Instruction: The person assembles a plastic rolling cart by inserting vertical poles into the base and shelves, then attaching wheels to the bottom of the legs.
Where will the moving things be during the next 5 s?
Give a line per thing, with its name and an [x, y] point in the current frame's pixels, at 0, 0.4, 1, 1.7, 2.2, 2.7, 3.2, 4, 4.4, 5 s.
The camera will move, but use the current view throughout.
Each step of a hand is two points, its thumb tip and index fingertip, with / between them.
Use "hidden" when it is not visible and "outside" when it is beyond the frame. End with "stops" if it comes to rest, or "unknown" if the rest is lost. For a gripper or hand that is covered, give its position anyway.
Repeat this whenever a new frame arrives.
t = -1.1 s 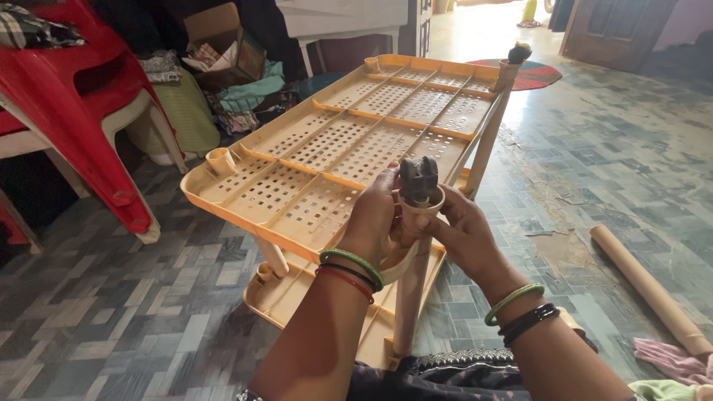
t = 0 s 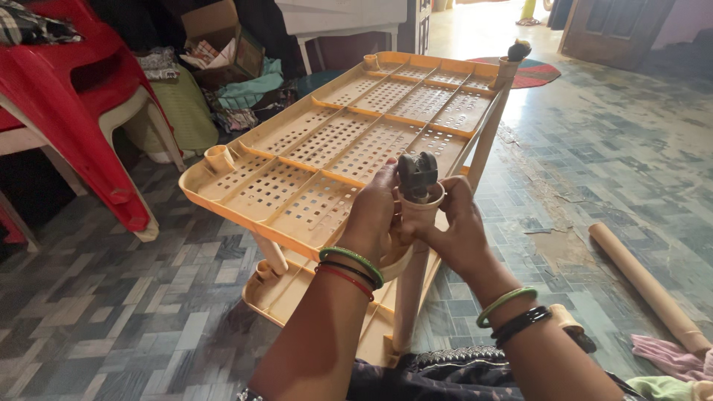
right hand: [407, 220]/[429, 190] [417, 213]/[419, 183] [399, 218]/[431, 195] [414, 218]/[425, 183] [395, 216]/[429, 190] [398, 216]/[415, 189] [409, 220]/[410, 190] [409, 213]/[413, 184] stops

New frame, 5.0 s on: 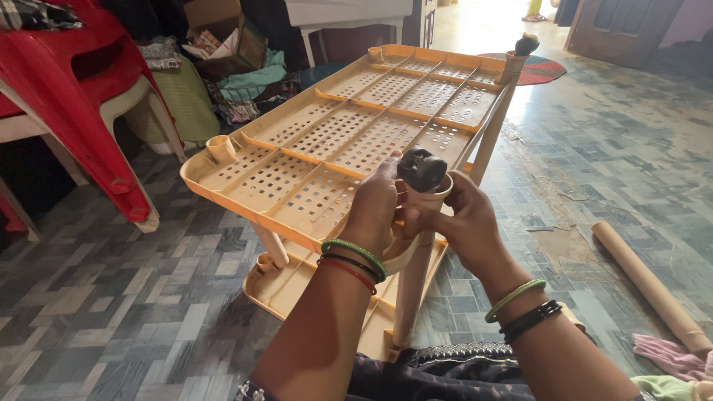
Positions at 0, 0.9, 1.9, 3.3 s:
black caster wheel with beige socket: [426, 184] [434, 184] [473, 174] [568, 258]
left hand: [391, 156]/[413, 167] [390, 157]/[412, 172] [436, 178]/[430, 201] [543, 270]/[541, 264]
right hand: [414, 212]/[420, 179] [414, 209]/[418, 178] [456, 196]/[456, 166] [551, 271]/[545, 257]

